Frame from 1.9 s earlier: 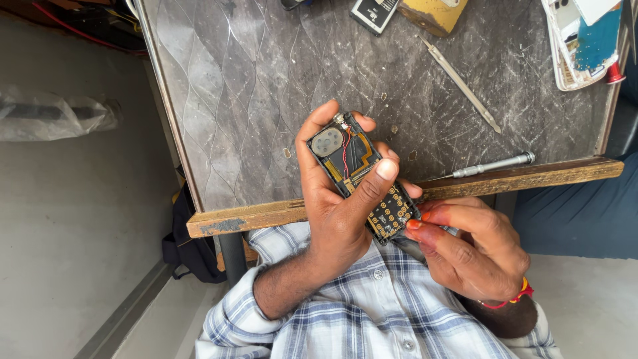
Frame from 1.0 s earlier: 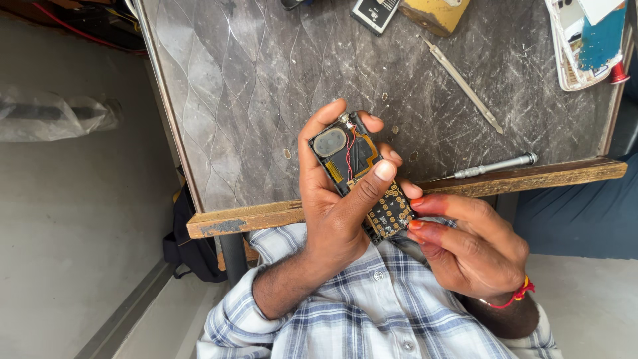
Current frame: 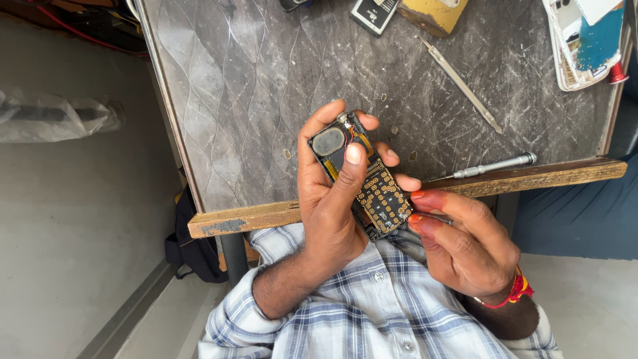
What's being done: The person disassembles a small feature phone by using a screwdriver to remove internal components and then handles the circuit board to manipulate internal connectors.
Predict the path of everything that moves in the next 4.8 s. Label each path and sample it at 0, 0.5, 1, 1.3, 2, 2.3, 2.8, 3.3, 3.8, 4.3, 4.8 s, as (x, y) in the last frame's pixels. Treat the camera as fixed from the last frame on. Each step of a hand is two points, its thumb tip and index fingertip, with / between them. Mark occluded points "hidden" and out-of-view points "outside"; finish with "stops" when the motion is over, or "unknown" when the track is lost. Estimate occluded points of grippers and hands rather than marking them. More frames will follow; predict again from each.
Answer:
black phone housing: (359, 172) (358, 173) (364, 176) (365, 182) (365, 182) (370, 182) (370, 182) (368, 181) (368, 180) (365, 177) (357, 171)
keypad circuit board: (382, 200) (375, 201) (377, 203) (378, 208) (371, 216) (377, 217) (375, 218) (381, 225) (373, 219) (371, 211) (370, 193)
small oval speaker: (328, 142) (331, 142) (337, 148) (351, 162) (352, 154) (362, 153) (365, 152) (362, 150) (361, 149) (350, 148) (336, 153)
left hand: (353, 153)/(342, 112) (306, 158)/(341, 114) (319, 168)/(353, 121) (330, 187)/(369, 134) (307, 155)/(376, 126) (319, 152)/(387, 127) (320, 150)/(389, 128) (317, 146)/(389, 124) (317, 146)/(387, 124) (309, 149)/(373, 110) (294, 160)/(346, 115)
right hand: (412, 222)/(421, 215) (405, 224)/(412, 212) (394, 228)/(391, 216) (396, 233)/(398, 225) (374, 250)/(383, 210) (375, 257)/(400, 212) (373, 259)/(407, 215) (386, 272)/(430, 206) (374, 258)/(399, 219) (411, 213)/(439, 181) (361, 225)/(395, 184)

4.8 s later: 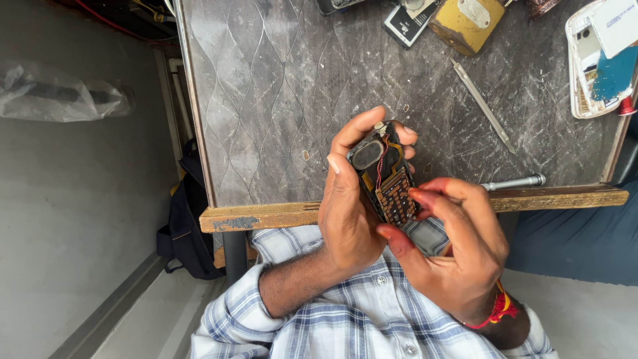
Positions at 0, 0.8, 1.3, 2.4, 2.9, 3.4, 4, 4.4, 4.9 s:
black phone housing: (386, 175) (382, 175) (378, 172) (379, 173) (384, 167) (398, 168) (401, 171) stops
keypad circuit board: (396, 196) (397, 197) (406, 194) (394, 194) (396, 194) (399, 199) (403, 207) (404, 208) (406, 199)
small oval speaker: (367, 155) (363, 159) (359, 156) (359, 146) (364, 134) (389, 130) (399, 137) stops
left hand: (327, 158)/(377, 119) (329, 171)/(371, 124) (325, 167)/(366, 122) (321, 156)/(367, 118) (323, 138)/(378, 105) (349, 117)/(411, 104) (361, 121)/(425, 116) (361, 120)/(425, 113) (360, 124)/(419, 109)
right hand: (382, 228)/(420, 190) (388, 226)/(417, 182) (401, 224)/(432, 177) (388, 228)/(417, 180) (418, 211)/(430, 178) (412, 219)/(434, 194) (398, 240)/(427, 196) (395, 240)/(424, 198) (426, 163)/(448, 139)

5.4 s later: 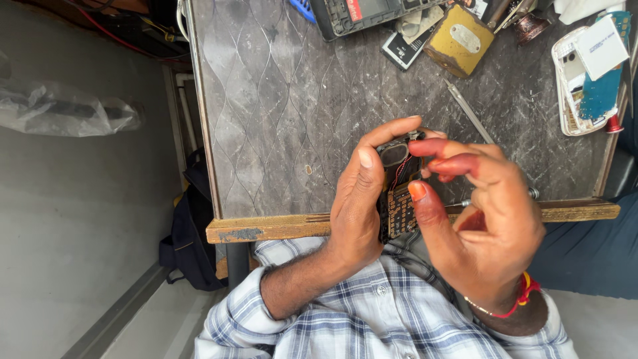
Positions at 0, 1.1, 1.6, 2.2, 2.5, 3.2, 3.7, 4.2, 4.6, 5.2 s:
keypad circuit board: (402, 210) (399, 209) (395, 204) (396, 208) (399, 208) (401, 201) (405, 199) (414, 198) (404, 203) (409, 201)
small oval speaker: (394, 155) (386, 149) (376, 144) (379, 146) (380, 147) (388, 145) (395, 154) (419, 143) (392, 148) (395, 151)
left hand: (362, 152)/(412, 131) (347, 139)/(411, 121) (342, 141)/(392, 110) (348, 141)/(400, 113) (347, 139)/(401, 115) (364, 154)/(397, 103) (367, 154)/(400, 110) (358, 143)/(402, 101) (364, 139)/(408, 103) (360, 137)/(408, 103)
right hand: (418, 186)/(446, 157) (421, 201)/(440, 188) (382, 247)/(410, 209) (392, 244)/(411, 208) (393, 244)/(405, 207) (407, 178)/(426, 143) (408, 162)/(425, 142) (430, 165)/(437, 137) (395, 165)/(400, 142) (421, 148)/(401, 135)

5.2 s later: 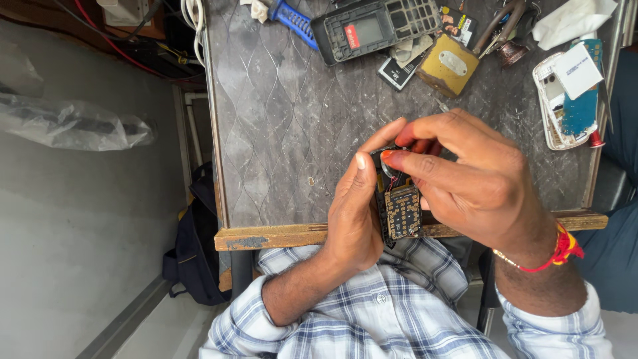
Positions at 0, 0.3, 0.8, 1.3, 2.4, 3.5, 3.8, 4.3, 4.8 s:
small oval speaker: (389, 167) (383, 158) (380, 159) hidden hidden (370, 157) stops
left hand: (357, 154)/(400, 124) (356, 155)/(399, 126) (356, 155)/(397, 124) (354, 154)/(394, 123) (354, 147)/(398, 144) (346, 153)/(381, 119) stops
right hand: (412, 164)/(393, 152) (416, 178)/(382, 165) (409, 177)/(387, 153) (401, 168)/(377, 152) (384, 146)/(374, 136) (399, 171)/(379, 156) (399, 156)/(382, 143) (380, 151)/(376, 141) (391, 172)/(372, 150)

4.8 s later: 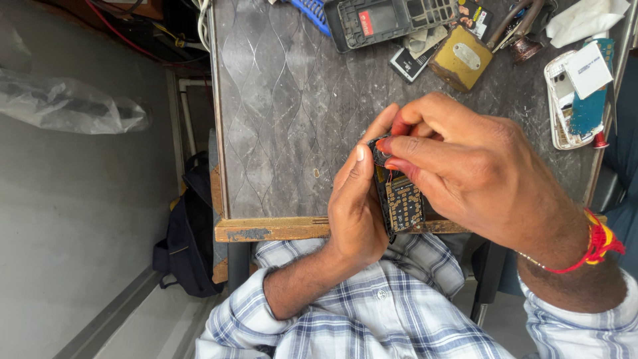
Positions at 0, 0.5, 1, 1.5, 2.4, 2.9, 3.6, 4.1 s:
black phone housing: (394, 182) (392, 182) (390, 180) (392, 181) (405, 185) (404, 183) (399, 170) (404, 174)
keypad circuit board: (405, 202) (404, 203) (401, 201) (402, 203) (408, 209) (409, 208) (418, 184) (423, 184)
small oval speaker: (383, 153) (382, 152) (381, 145) (386, 147) (388, 149) (392, 151) (379, 161) (386, 167)
left hand: (357, 146)/(392, 110) (358, 145)/(392, 111) (356, 144)/(392, 110) (357, 149)/(393, 125) (386, 159)/(401, 136) (371, 151)/(402, 127) (353, 162)/(387, 118) (361, 171)/(390, 123)
right hand: (406, 167)/(387, 143) (395, 161)/(387, 140) (393, 158)/(390, 141) (397, 157)/(386, 124) (409, 161)/(397, 127) (409, 162)/(406, 136) (379, 187)/(399, 143) (388, 177)/(402, 152)

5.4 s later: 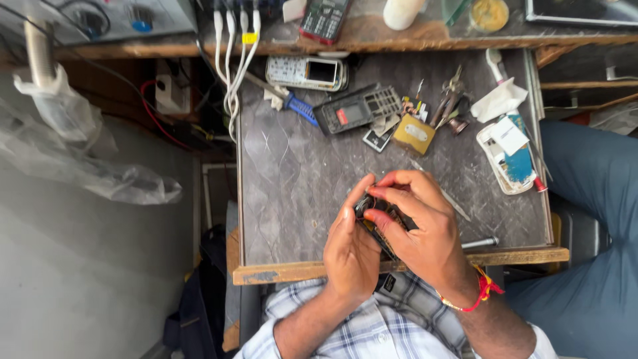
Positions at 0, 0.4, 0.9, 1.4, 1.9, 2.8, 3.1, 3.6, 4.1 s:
small oval speaker: (363, 205) (369, 202) (372, 201) (372, 198) (378, 197) (366, 195) (370, 196) (371, 196) (369, 204)
left hand: (344, 208)/(369, 179) (351, 198)/(378, 166) (356, 199)/(383, 167) (352, 196)/(378, 167) (350, 195)/(378, 165) (346, 194)/(372, 163) (349, 194)/(373, 163) (349, 193)/(370, 161) (348, 198)/(365, 162)
right hand: (372, 214)/(375, 191) (384, 206)/(376, 196) (397, 207)/(378, 194) (390, 195)/(380, 187) (402, 190)/(394, 182) (379, 195)/(377, 184) (387, 189)/(378, 183) (379, 190)/(375, 159) (374, 205)/(364, 188)

